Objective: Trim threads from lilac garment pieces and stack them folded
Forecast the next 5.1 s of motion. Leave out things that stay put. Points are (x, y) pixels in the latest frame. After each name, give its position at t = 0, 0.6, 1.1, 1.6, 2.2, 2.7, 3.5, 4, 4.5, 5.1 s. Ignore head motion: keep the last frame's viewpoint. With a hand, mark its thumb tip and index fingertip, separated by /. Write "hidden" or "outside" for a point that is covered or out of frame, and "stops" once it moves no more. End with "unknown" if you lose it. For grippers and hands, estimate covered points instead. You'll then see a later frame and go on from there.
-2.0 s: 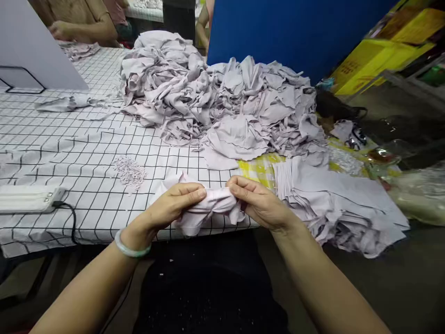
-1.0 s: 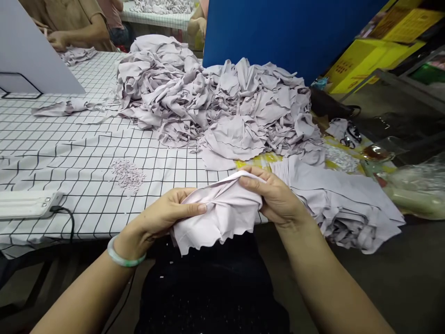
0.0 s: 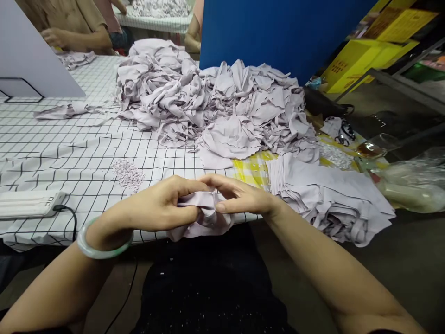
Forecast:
lilac garment with straps: (205, 213) (191, 207) (220, 201) (197, 190) (206, 197) (198, 188) (230, 211) (199, 215) (203, 198) (204, 203)
left hand: (205, 221)/(209, 222) (224, 235)/(239, 219) (189, 184)/(199, 182) (200, 218)/(201, 221) (185, 211)/(183, 212) (173, 207)/(148, 187) (176, 229)/(166, 197) (166, 227)/(167, 205) (191, 217)/(184, 214) (171, 181)/(165, 185)
right hand: (216, 212)/(201, 198) (231, 180)/(229, 192) (268, 193)/(271, 206) (199, 215)/(191, 197) (224, 204)/(221, 195) (222, 195)/(220, 198) (253, 226)/(247, 209) (248, 231)/(234, 215) (229, 207)/(222, 206) (244, 184)/(248, 189)

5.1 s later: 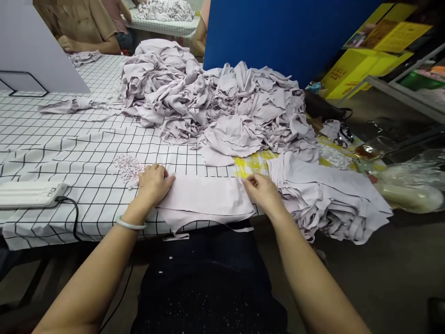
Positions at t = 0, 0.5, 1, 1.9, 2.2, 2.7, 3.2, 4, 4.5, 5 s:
lilac garment with straps: (205, 198) (203, 191) (204, 193) (206, 193) (204, 192) (204, 193) (205, 192) (206, 192) (197, 187) (197, 185)
left hand: (172, 175)/(166, 179) (163, 175)/(163, 170) (229, 214)/(242, 207) (243, 223)/(247, 225) (243, 222)/(246, 225) (242, 221)/(245, 225) (241, 221)/(246, 225) (229, 215)/(232, 218) (218, 194)/(219, 199) (216, 195)/(217, 198)
right hand: (246, 180)/(249, 185) (243, 173)/(246, 173) (238, 226)/(232, 226) (274, 211)/(270, 198) (265, 204)/(263, 193) (269, 181)/(260, 182) (276, 169)/(264, 169) (237, 225)/(232, 231) (225, 199)/(224, 205) (226, 192)/(223, 197)

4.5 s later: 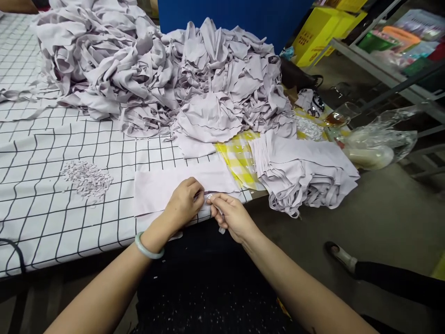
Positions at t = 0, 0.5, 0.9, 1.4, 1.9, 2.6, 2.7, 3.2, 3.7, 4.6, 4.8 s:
lilac garment with straps: (177, 188) (177, 186) (177, 186) (178, 186) (178, 186) (188, 201) (189, 198) (182, 205) (176, 205) (177, 202) (180, 198)
left hand: (202, 191)/(204, 197) (201, 192)/(202, 196) (202, 193)/(202, 198) (202, 191)/(204, 196) (202, 188)/(209, 185) (160, 204)/(172, 203) (153, 226)/(168, 224) (167, 240)/(175, 238) (163, 239)/(170, 241) (155, 237)/(154, 248) (162, 240)/(162, 250)
right hand: (210, 197)/(210, 202) (210, 189)/(208, 194) (210, 191)/(209, 196) (210, 191)/(208, 196) (213, 198)/(211, 209) (177, 251)/(176, 240) (161, 254)/(163, 244) (172, 286)/(159, 297) (148, 166)/(157, 175) (149, 248)/(169, 262) (153, 256)/(169, 272)

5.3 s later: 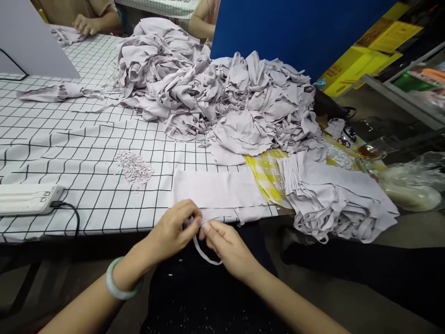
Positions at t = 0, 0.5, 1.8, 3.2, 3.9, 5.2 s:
lilac garment with straps: (217, 194) (217, 191) (216, 192) (408, 226) (350, 180) (361, 185)
lilac garment with straps: (241, 135) (241, 135) (241, 135) (241, 135) (241, 135) (224, 195)
left hand: (198, 218)/(199, 223) (194, 199)/(196, 203) (193, 202)/(198, 202) (288, 181)/(275, 169) (309, 154)/(310, 145) (193, 181)/(188, 173)
right hand: (202, 222)/(204, 240) (201, 205)/(199, 211) (203, 213)/(198, 229) outside (398, 176)/(396, 174) (229, 202)/(227, 198)

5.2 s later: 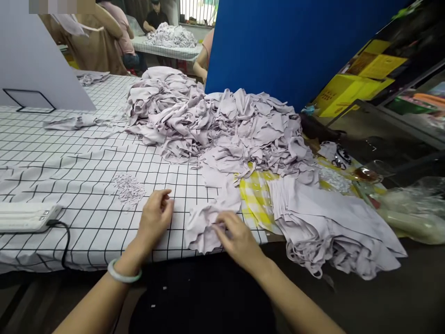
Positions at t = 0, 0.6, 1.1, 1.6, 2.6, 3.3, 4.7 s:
lilac garment with straps: (211, 219) (179, 276) (181, 232) (203, 271) (221, 217) (213, 260) (201, 218)
left hand: (180, 204)/(177, 195) (168, 211)/(158, 212) (169, 214)/(169, 213) (216, 252)/(215, 246) (182, 194)/(183, 200) unknown
right hand: (213, 227)/(212, 223) (250, 207)/(249, 200) (203, 246)/(199, 249) (231, 307)/(211, 272) (264, 206)/(272, 214) (314, 239)/(299, 225) (242, 194)/(243, 192)

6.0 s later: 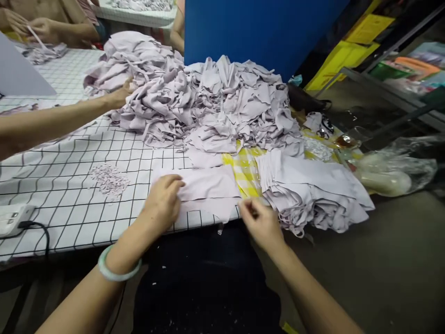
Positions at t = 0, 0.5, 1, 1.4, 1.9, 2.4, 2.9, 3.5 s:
lilac garment with straps: (200, 192) (191, 194) (191, 195) (188, 194) (189, 193) (188, 188) (184, 186) (184, 186)
left hand: (176, 196)/(187, 189) (220, 219)/(231, 220) (230, 223)/(235, 222) (227, 219)/(232, 220) (220, 221)/(219, 224) (208, 193)/(214, 195) (210, 188)/(211, 193) (210, 188)/(211, 194)
right hand: (236, 202)/(238, 206) (241, 249)/(235, 240) (279, 238)/(263, 230) (255, 169)/(243, 167) (222, 223)/(217, 230) (218, 200)/(217, 205) (218, 189)/(216, 193) (213, 189)/(213, 196)

